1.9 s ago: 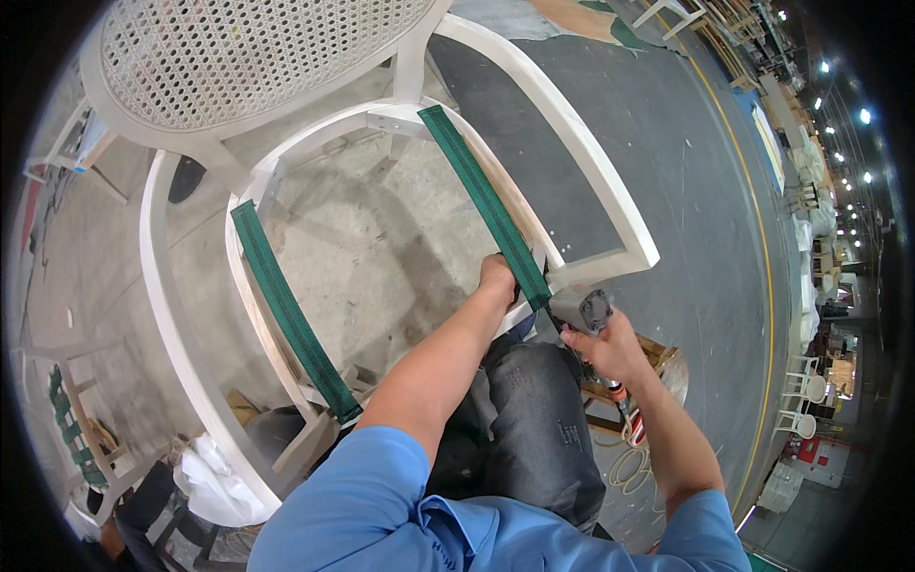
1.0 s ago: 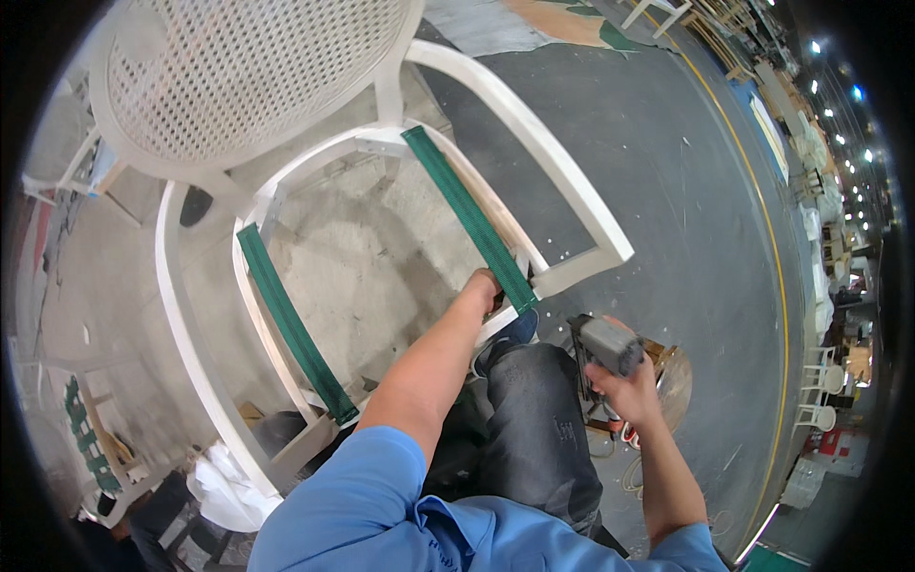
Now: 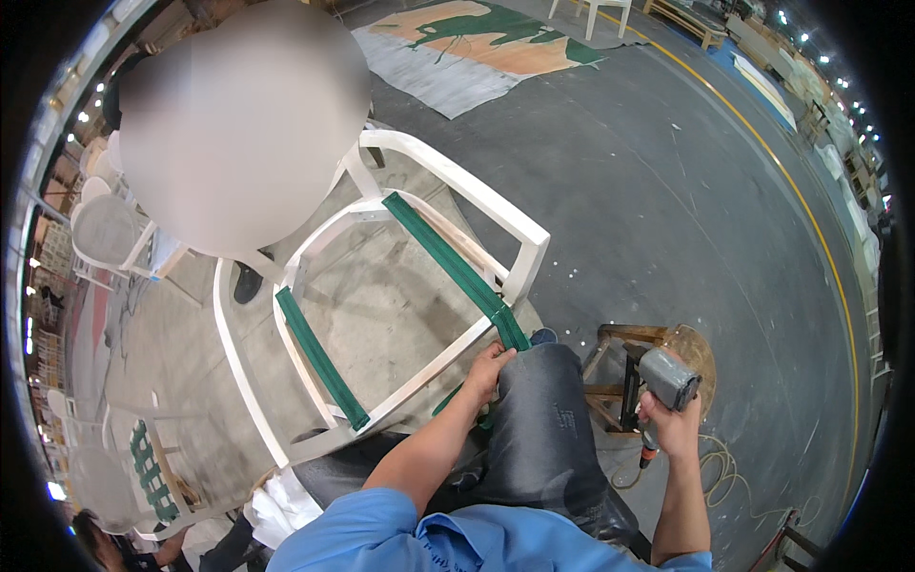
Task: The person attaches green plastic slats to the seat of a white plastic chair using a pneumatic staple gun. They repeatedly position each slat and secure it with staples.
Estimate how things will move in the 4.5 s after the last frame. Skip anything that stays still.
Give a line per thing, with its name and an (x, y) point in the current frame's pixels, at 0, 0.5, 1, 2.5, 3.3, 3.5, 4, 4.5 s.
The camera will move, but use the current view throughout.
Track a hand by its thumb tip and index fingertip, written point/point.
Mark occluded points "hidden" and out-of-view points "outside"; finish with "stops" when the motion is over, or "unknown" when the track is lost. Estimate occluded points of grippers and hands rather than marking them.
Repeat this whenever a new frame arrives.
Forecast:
grey pneumatic staple gun: (661, 383) (561, 323) (533, 302) (728, 362) (698, 370) (701, 367) (709, 369) (709, 369)
red and white scissors: hidden hidden hidden (651, 395) (651, 395) (651, 395) (654, 394) (680, 380)
long green webbing strap: (509, 336) (477, 329) (486, 328) (478, 335) (485, 372) (478, 376) (467, 388) (485, 383)
left hand: (514, 348)/(515, 346) (470, 281)/(466, 274) (473, 286)/(470, 271) (470, 295)/(474, 287) (489, 304)/(467, 317) (483, 320)/(463, 332) (457, 311)/(469, 320) (468, 305)/(477, 306)
right hand: (641, 397)/(659, 356) (550, 345)/(551, 308) (520, 320)/(527, 306) (724, 347)/(721, 350) (694, 362)/(705, 369) (693, 371)/(708, 371) (644, 407)/(667, 375) (673, 383)/(678, 355)

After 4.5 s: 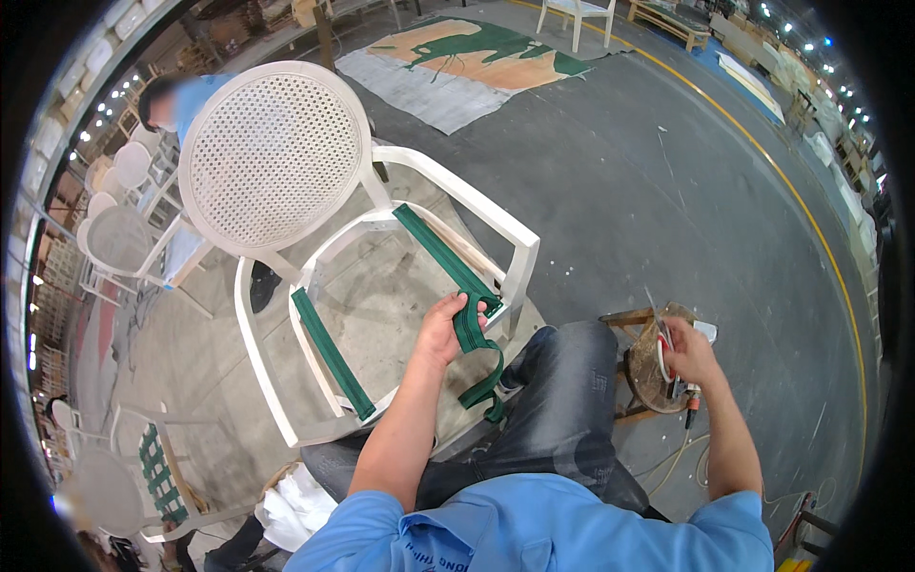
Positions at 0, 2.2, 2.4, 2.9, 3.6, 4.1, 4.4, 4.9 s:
red and white scissors: (666, 350) (646, 319) (657, 355) (643, 366) stops
long green webbing strap: (483, 365) (440, 370) (440, 380) (446, 394) (462, 383) (363, 379) (401, 382) (427, 373)
left hand: (463, 294)/(471, 295) (395, 345)/(397, 339) (399, 357)/(399, 357) (424, 375)/(417, 368) (449, 388)/(442, 384) (299, 328)/(300, 318) (358, 362)/(360, 352) (425, 396)/(425, 380)
right hand: (660, 353)/(662, 328) (633, 332)/(645, 306) (645, 358)/(664, 339) (640, 363)/(655, 344) (514, 362)/(515, 352) (457, 435)/(446, 424) (459, 417)/(449, 396) (428, 375)/(427, 378)

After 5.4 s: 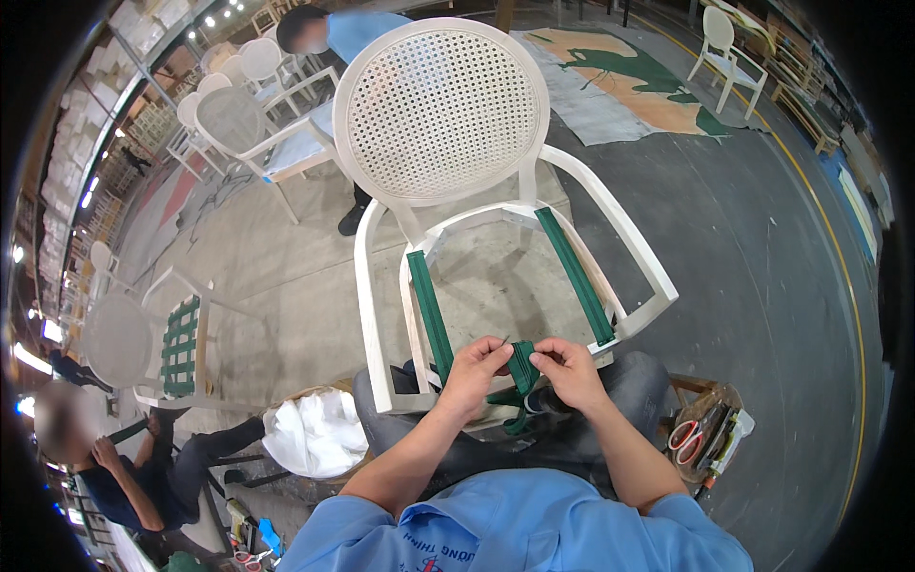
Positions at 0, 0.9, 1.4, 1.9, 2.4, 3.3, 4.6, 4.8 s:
long green webbing strap: (523, 372) (523, 366) (531, 334) (508, 304) (508, 306) (509, 306) (501, 317) (500, 316)
left hand: (508, 348)/(512, 351) (520, 351)/(513, 338) (520, 301)/(515, 296) (478, 232)/(479, 234) (471, 222)/(476, 225) (473, 226)/(474, 230) (466, 221)/(456, 228) (464, 221)/(451, 228)
right hand: (532, 360)/(532, 356) (536, 349)/(535, 338) (537, 295)/(536, 289) (486, 226)/(488, 224) (476, 219)/(476, 219) (476, 220)/(478, 213) (736, 450)/(741, 456) (719, 452)/(724, 456)

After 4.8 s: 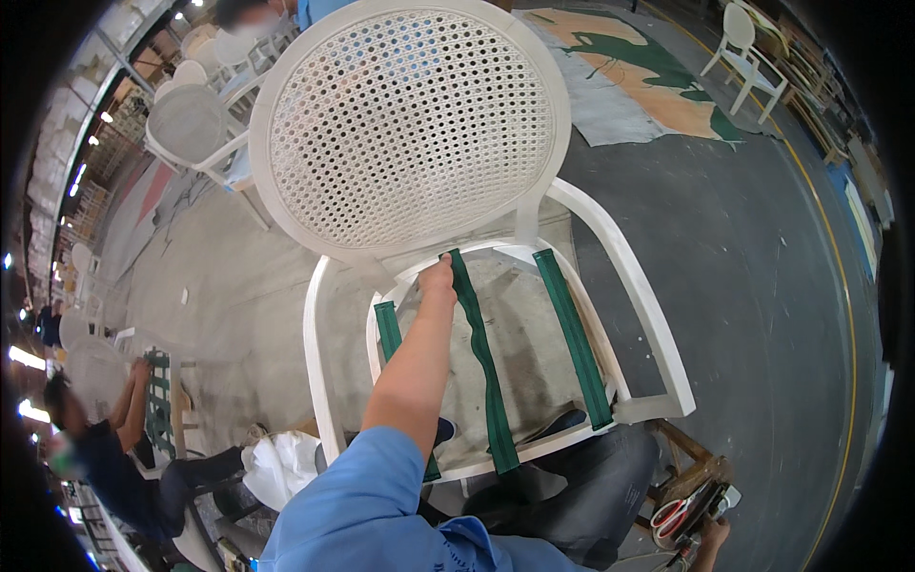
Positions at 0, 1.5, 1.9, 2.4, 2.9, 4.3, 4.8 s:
grey pneumatic staple gun: (721, 506) (657, 357) (485, 274) (486, 261) (480, 261) (462, 263) (470, 262)
left hand: (446, 249)/(431, 255) (457, 244)/(460, 254) (458, 247)/(462, 256) (466, 247)/(476, 260) (465, 249)/(473, 259) (467, 259)/(475, 256) (469, 261)/(476, 257)
right hand: (705, 509)/(710, 511) (657, 369)/(659, 354) (480, 270)/(491, 274) (475, 258)/(486, 262) (467, 260)/(482, 263) (455, 264)/(461, 269) (464, 267)/(471, 272)

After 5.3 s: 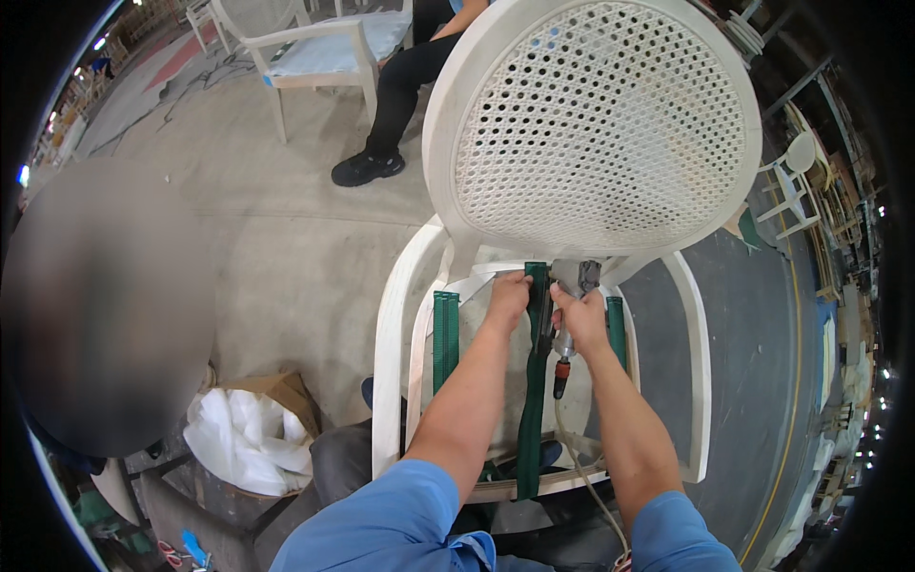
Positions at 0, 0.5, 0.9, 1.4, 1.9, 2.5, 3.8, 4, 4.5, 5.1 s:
grey pneumatic staple gun: (572, 292) (719, 487) (694, 566) (661, 552) stops
long green webbing strap: (533, 386) (545, 381) (526, 407) (532, 429) (520, 394) (504, 383) (521, 368) (518, 353) (512, 350) (519, 353)
left hand: (534, 276)/(539, 276) (542, 297)/(548, 300) (534, 365)/(541, 372) (550, 409)/(558, 407) (518, 460)/(529, 474) (515, 440)/(525, 444) (524, 469)/(504, 444) (527, 459)/(498, 431) (527, 460)/(492, 443) (525, 454)/(489, 438)
right hand: (555, 287)/(561, 293) (715, 482)/(713, 471) (702, 553)/(693, 555) (669, 542)/(659, 542) (657, 555)/(663, 559) (681, 511)/(685, 499) (498, 461)/(501, 467) (497, 453)/(501, 450) (497, 443)/(499, 433) (524, 427)/(501, 437)

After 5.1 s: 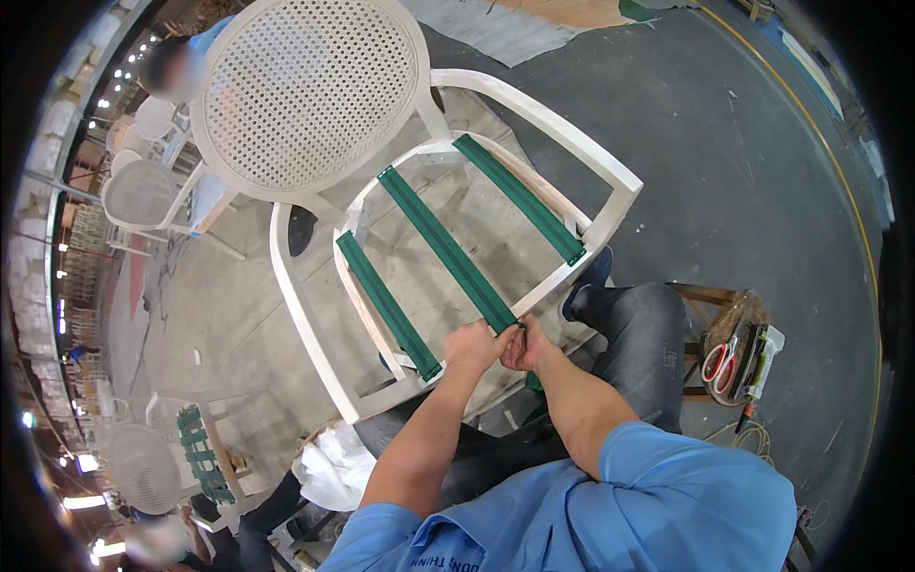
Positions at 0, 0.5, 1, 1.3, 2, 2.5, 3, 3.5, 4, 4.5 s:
long green webbing strap: (452, 255) (446, 264) (451, 280) (452, 283) (462, 280) (459, 284) (457, 284) (449, 285) (431, 288) (435, 283)
left hand: (517, 329)/(484, 336) (514, 335)/(479, 343) (519, 346)/(490, 343) (516, 344)/(495, 343) (520, 344)/(493, 339) (521, 347)/(490, 344) (520, 347)/(491, 344) (510, 347)/(497, 337) (507, 313)/(511, 330) (492, 307)/(498, 317)
right hand: (521, 309)/(499, 329) (490, 300)/(484, 314) (510, 332)/(515, 341) (517, 332)/(522, 340) (521, 327)/(527, 331) (528, 331)/(533, 334) (527, 326)/(532, 331) (511, 314)/(511, 326) (479, 288)/(479, 299) (468, 280)/(465, 293)

